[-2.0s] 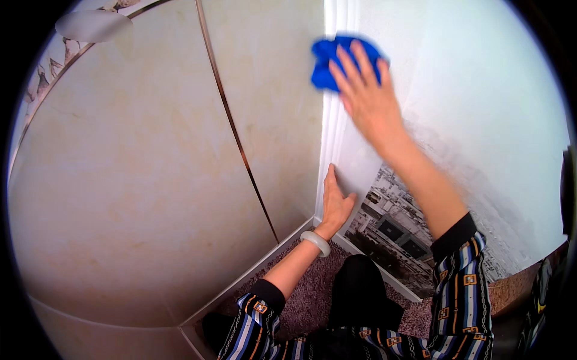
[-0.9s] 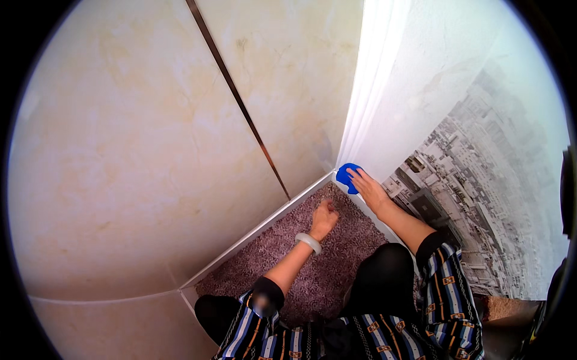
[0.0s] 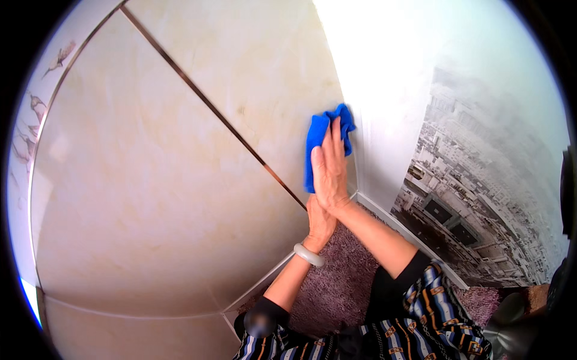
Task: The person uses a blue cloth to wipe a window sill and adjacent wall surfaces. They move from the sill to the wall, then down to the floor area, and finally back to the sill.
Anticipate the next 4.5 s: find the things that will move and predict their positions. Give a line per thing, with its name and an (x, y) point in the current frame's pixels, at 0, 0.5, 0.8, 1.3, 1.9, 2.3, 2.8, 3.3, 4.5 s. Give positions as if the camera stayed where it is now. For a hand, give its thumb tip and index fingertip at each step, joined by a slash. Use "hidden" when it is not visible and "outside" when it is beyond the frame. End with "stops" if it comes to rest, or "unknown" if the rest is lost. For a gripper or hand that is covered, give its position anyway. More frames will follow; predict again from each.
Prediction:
blue cleaning cloth: (327, 142) (340, 137) (341, 143) (346, 139) (336, 175) (332, 183) (299, 131) (234, 94) (295, 161)
left hand: (334, 200)/(326, 188) (336, 161)/(340, 147) (329, 170)/(334, 149) (335, 160)/(343, 139) (327, 191)/(331, 181) (319, 205)/(321, 193) (263, 176)/(267, 155) (210, 142)/(208, 114) (280, 185)/(286, 157)
right hand: (321, 146)/(331, 121) (340, 156)/(338, 139) (326, 173)/(334, 156) (337, 164)/(347, 145) (329, 183)/(334, 178) (316, 194)/(326, 178) (272, 169)/(277, 136) (233, 130)/(226, 93) (292, 169)/(300, 142)

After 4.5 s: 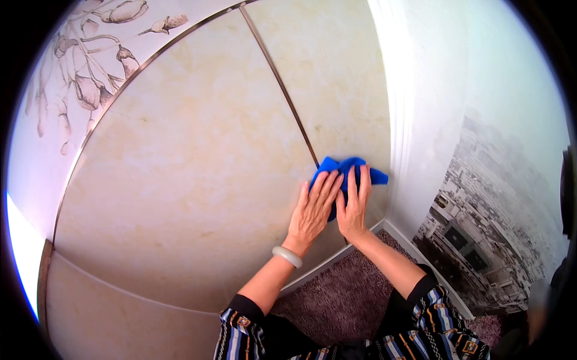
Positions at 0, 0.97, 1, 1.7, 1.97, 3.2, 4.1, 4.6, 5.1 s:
blue cleaning cloth: (344, 181) (341, 165) (331, 154) (367, 163) (378, 188) (349, 57) (350, 91) (315, 51) (304, 169)
left hand: (328, 200)/(338, 177) (327, 194)/(335, 170) (321, 179)/(324, 153) (354, 180)/(364, 154) (351, 214)/(365, 193) (341, 196)/(343, 173) (340, 217)/(320, 179) (320, 212)/(308, 185) (298, 249)/(295, 240)
right hand: (341, 187)/(352, 165) (332, 193)/(344, 172) (327, 182)/(334, 157) (364, 184)/(370, 163) (370, 192)/(379, 178) (311, 81)/(323, 44) (320, 89)/(339, 60) (275, 69)/(287, 27) (286, 189)/(289, 157)

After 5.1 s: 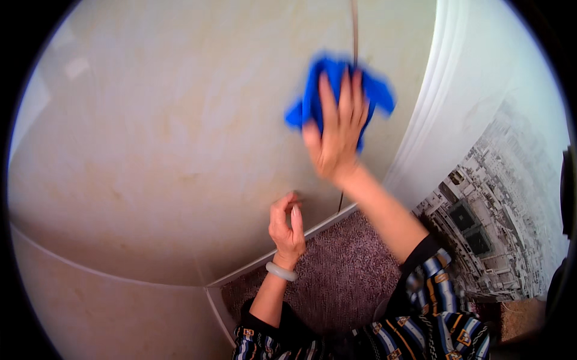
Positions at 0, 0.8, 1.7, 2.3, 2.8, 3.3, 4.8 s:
blue cleaning cloth: (339, 99) (369, 131) (388, 162) (319, 220) (343, 222) (363, 208) (316, 238)
left hand: (296, 208)/(293, 195) (306, 213)/(304, 205) (318, 214)/(317, 207) (303, 214)/(310, 222) (301, 222)/(299, 234) (299, 234)/(293, 247) (290, 267)/(282, 260)
right hand: (306, 122)/(323, 80) (349, 130)/(380, 111) (383, 161)/(394, 162) (327, 200)/(307, 199) (350, 209)/(338, 207) (369, 192)/(353, 188) (322, 219)/(306, 215)

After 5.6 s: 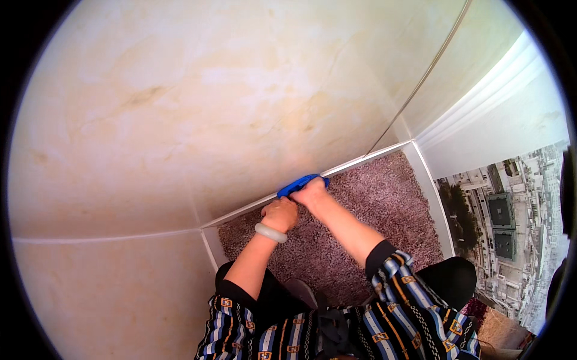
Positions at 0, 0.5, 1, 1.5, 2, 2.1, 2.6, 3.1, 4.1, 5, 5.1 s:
blue cleaning cloth: (302, 185) (359, 163) (387, 146) (313, 173) (307, 180) (308, 178) (332, 157) (376, 108) (407, 86) (426, 6) (392, 56)
left hand: (296, 213)/(290, 204) (304, 216)/(295, 206) (313, 219)/(305, 208) (305, 218)/(298, 205) (300, 214)/(290, 203) (310, 208)/(302, 200) (313, 164)/(319, 165) (332, 119)/(334, 141) (335, 102)/(320, 56) (312, 104)/(314, 64) (304, 108)/(316, 74)
right hand: (313, 166)/(293, 161) (371, 143)/(349, 137) (402, 132)/(381, 122) (337, 150)/(314, 147) (325, 162)/(302, 159) (324, 165)/(306, 162) (350, 146)/(338, 143) (341, 122)/(383, 97) (365, 103)/(390, 70) (373, 30)/outside (345, 84)/(358, 42)

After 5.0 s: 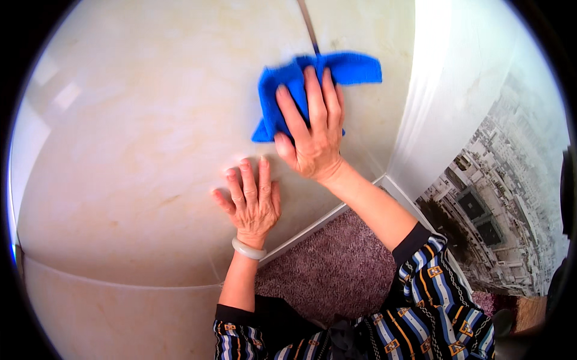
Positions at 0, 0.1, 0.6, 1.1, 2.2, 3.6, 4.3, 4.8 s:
blue cleaning cloth: (307, 93) (308, 134) (249, 111) (282, 194) (141, 134) (189, 137) (175, 73) (114, 97)
left hand: (272, 183)/(261, 159) (267, 187)/(262, 167) (254, 220)/(230, 214) (263, 221)/(248, 211) (236, 231)/(210, 230) (238, 233)/(216, 229) (243, 229)/(221, 225) (245, 230)/(219, 228)
right hand: (278, 133)/(275, 95) (285, 166)/(280, 137) (225, 150)/(218, 114) (292, 199)/(270, 200) (155, 176)/(115, 156) (194, 179)/(161, 154) (168, 121)/(149, 70) (126, 143)/(88, 124)

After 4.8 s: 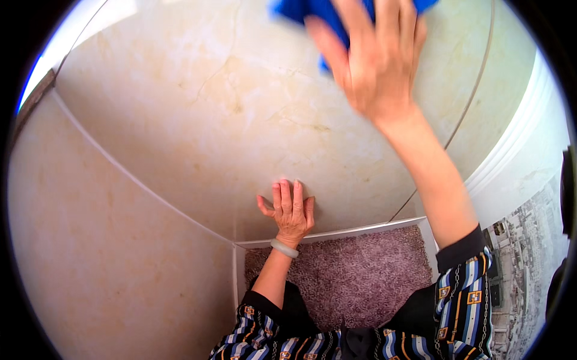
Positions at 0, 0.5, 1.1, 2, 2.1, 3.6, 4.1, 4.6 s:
blue cleaning cloth: (356, 11) (297, 177) (284, 196) (387, 85) (369, 87) (348, 212) (424, 218) (324, 234)
left hand: (309, 198)/(294, 182) (281, 198)/(256, 183) (268, 202)/(238, 185) (298, 197)/(294, 190) (293, 197)/(290, 190) (309, 203)/(313, 202) (318, 217)/(321, 216) (327, 220)/(330, 218)
right hand: (313, 47)/(313, 1) (315, 179)/(285, 182) (304, 196)/(278, 199) (340, 110)/(363, 75) (324, 114)/(344, 77) (338, 205)/(360, 210) (420, 212)/(425, 217) (351, 223)/(333, 221)

